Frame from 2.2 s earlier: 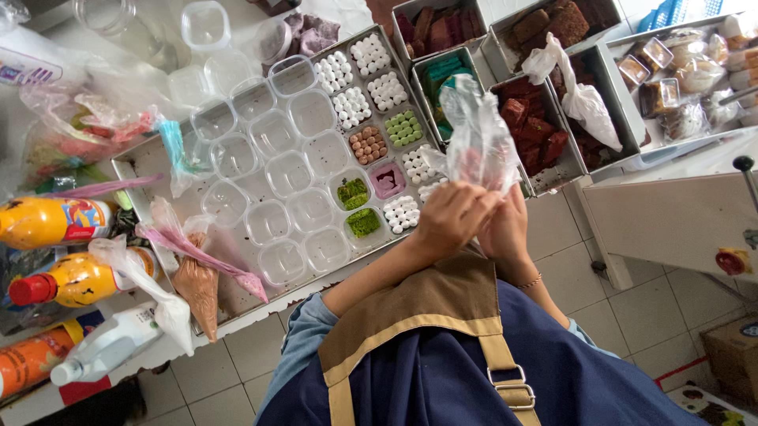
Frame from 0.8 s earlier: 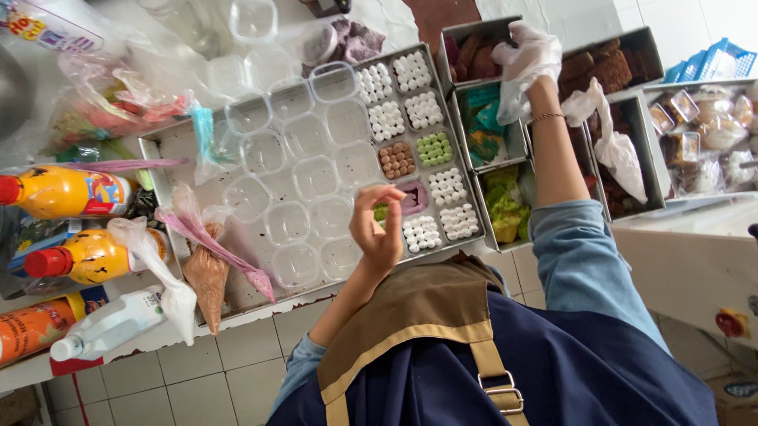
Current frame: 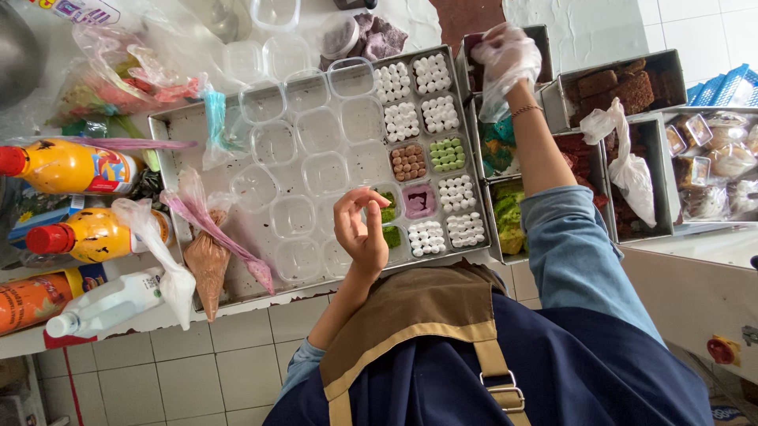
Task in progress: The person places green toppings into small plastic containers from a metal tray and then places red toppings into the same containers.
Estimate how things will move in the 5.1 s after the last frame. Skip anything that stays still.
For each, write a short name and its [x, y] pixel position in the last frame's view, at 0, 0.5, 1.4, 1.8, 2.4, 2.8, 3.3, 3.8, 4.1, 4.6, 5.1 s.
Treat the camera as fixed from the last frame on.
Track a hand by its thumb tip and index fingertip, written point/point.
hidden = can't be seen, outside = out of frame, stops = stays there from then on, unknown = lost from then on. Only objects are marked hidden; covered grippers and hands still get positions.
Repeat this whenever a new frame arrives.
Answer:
purple cake slice: hidden [429, 176] [405, 198] stops
purple cake slice: hidden hidden hidden hidden hidden hidden hidden hidden [490, 54] [457, 144] [420, 192]
left hand: [375, 203]/[365, 191] [370, 214]/[358, 201] [353, 226]/[342, 213] [349, 222]/[340, 209] [358, 209]/[349, 196] [364, 208]/[357, 195] [357, 210]/[349, 196] [361, 209]/[355, 196] [355, 210]/[347, 198] [360, 214]/[351, 202] [350, 219]/[341, 205]
right hand: [485, 52]/[489, 40] [433, 175]/[431, 162] [403, 201]/[410, 200] [461, 121]/[474, 135] [487, 86]/[488, 80] [487, 83]/[460, 64] [508, 45]/[513, 38] [472, 81]/[465, 57] [491, 58]/[485, 39] [455, 148]/[449, 134] [426, 198]/[415, 186]

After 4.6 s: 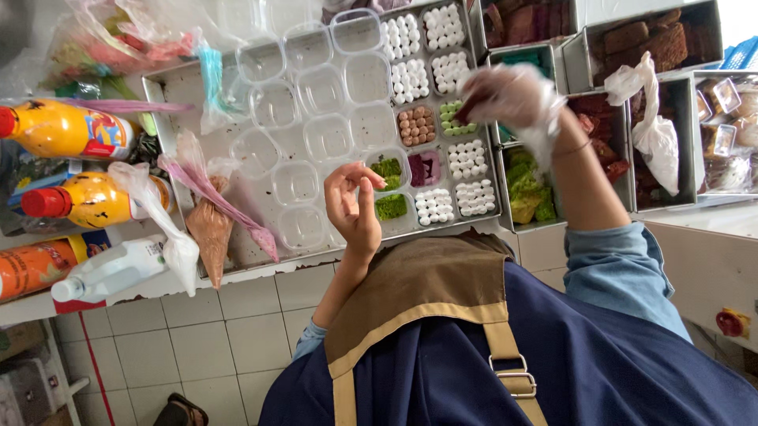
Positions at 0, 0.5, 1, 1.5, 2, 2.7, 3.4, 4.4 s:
pink piping bag: [217, 199] [217, 199] [217, 199] [217, 199] [217, 199] [217, 199] [217, 199] [198, 173]
purple cake slice: [470, 106] [428, 159] [424, 163] [421, 164] [423, 160] stops
left hand: [367, 179]/[357, 165] [357, 183]/[347, 168] [357, 185]/[347, 169] [362, 184]/[354, 169] [365, 187]/[357, 172] [363, 188]/[355, 173] [454, 189]/[444, 166] [212, 178]/[209, 173]
right hand: [468, 109]/[462, 94] [435, 164]/[423, 153] [431, 168]/[425, 159] [429, 163]/[434, 162] [422, 170]/[426, 168] [498, 115]/[503, 110] [467, 210]/[448, 189] [270, 223]/[265, 197]

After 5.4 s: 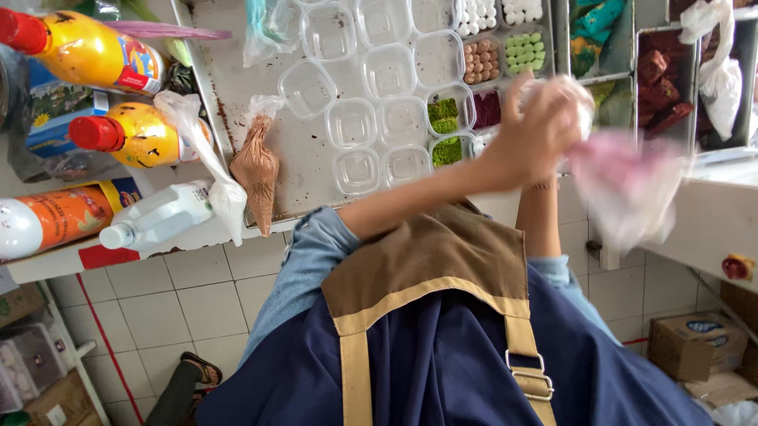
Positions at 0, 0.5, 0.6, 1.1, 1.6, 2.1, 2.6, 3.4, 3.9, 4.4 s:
pink piping bag: [577, 148] [588, 62] [586, 61] [578, 55] [579, 58] [587, 68] [583, 71] [582, 79] stops
left hand: [572, 144]/[576, 130] [584, 69]/[575, 61] [579, 68]/[567, 63] [572, 62]/[561, 59] [573, 64]/[560, 61] [581, 75]/[572, 65] [573, 78]/[565, 70] [573, 87]/[564, 80] [578, 92]/[567, 86] [577, 95]/[565, 90]
right hand: [542, 119]/[563, 101] [533, 72]/[546, 53] [531, 72]/[544, 53] [522, 72]/[534, 53] [519, 71]/[531, 53] [520, 70]/[531, 51] [520, 70]/[531, 52] [525, 72]/[536, 54] stops

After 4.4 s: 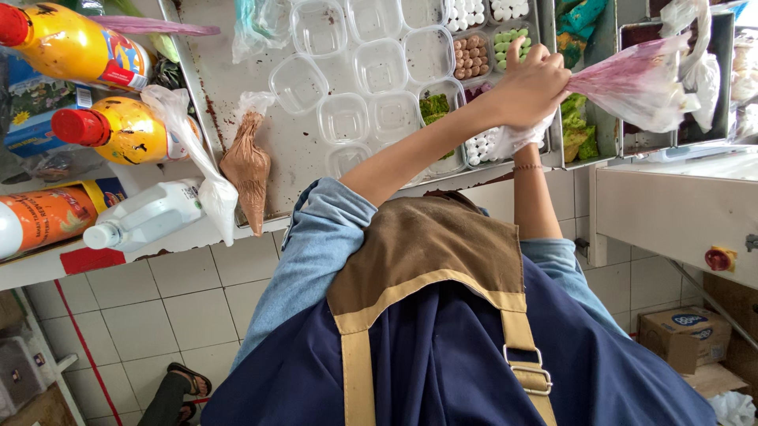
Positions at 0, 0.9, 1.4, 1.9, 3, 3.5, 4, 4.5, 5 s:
pink piping bag: [573, 83] [572, 74] [569, 81] [572, 76] [567, 60] [564, 60] [564, 58] [570, 54] [561, 61]
left hand: [566, 93]/[555, 89] [563, 82]/[551, 78] [560, 90]/[548, 86] [565, 85]/[552, 80] [556, 69]/[552, 58] [556, 69]/[546, 63] [548, 66]/[540, 64] [558, 61]/[545, 62] [545, 67]/[537, 70]
right hand: [516, 74]/[526, 57] [514, 73]/[524, 55] [515, 74]/[524, 57] [535, 70]/[531, 51] unknown

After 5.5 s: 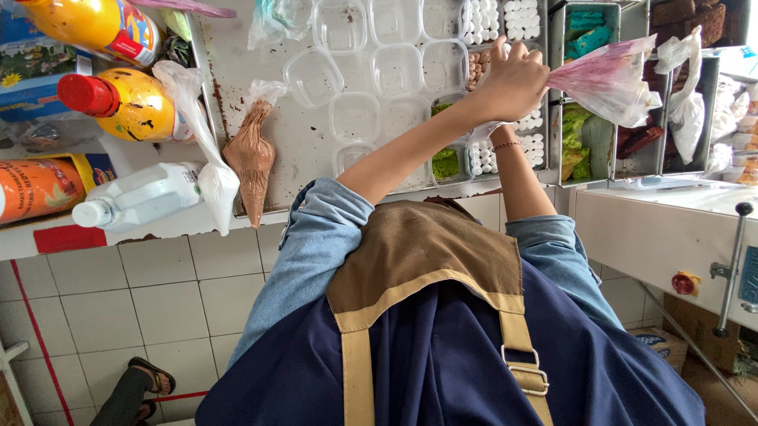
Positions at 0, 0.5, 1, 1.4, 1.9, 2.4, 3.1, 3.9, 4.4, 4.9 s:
pink piping bag: [553, 79] [560, 85] [554, 89] [557, 100] [563, 97] [560, 98] [560, 100] [553, 93] [554, 85] [551, 82]
left hand: [541, 85]/[530, 84] [548, 91]/[538, 88] [544, 94]/[534, 95] [546, 104]/[535, 102] [555, 102]/[542, 102] [549, 104]/[539, 100] [550, 108]/[542, 101] [540, 99]/[533, 96] [540, 91]/[532, 89] [537, 89]/[532, 86]

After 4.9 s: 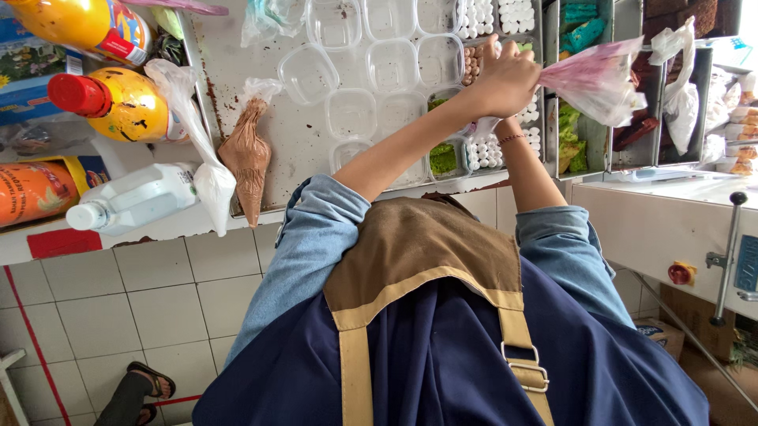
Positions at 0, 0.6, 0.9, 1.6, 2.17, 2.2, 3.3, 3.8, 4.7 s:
pink piping bag: [545, 76] outside [262, 80] [270, 102] stops
green cake slice: hidden hidden hidden hidden hidden hidden [568, 149] [547, 146] [622, 127]
left hand: [532, 84]/[527, 80] [465, 8]/[464, 5] [275, 83]/[272, 96] [347, 110]/[338, 87] [366, 117]/[377, 119] [364, 114]/[379, 125] [478, 110]/[481, 118] [449, 112]/[452, 119] [382, 145]/[387, 146]

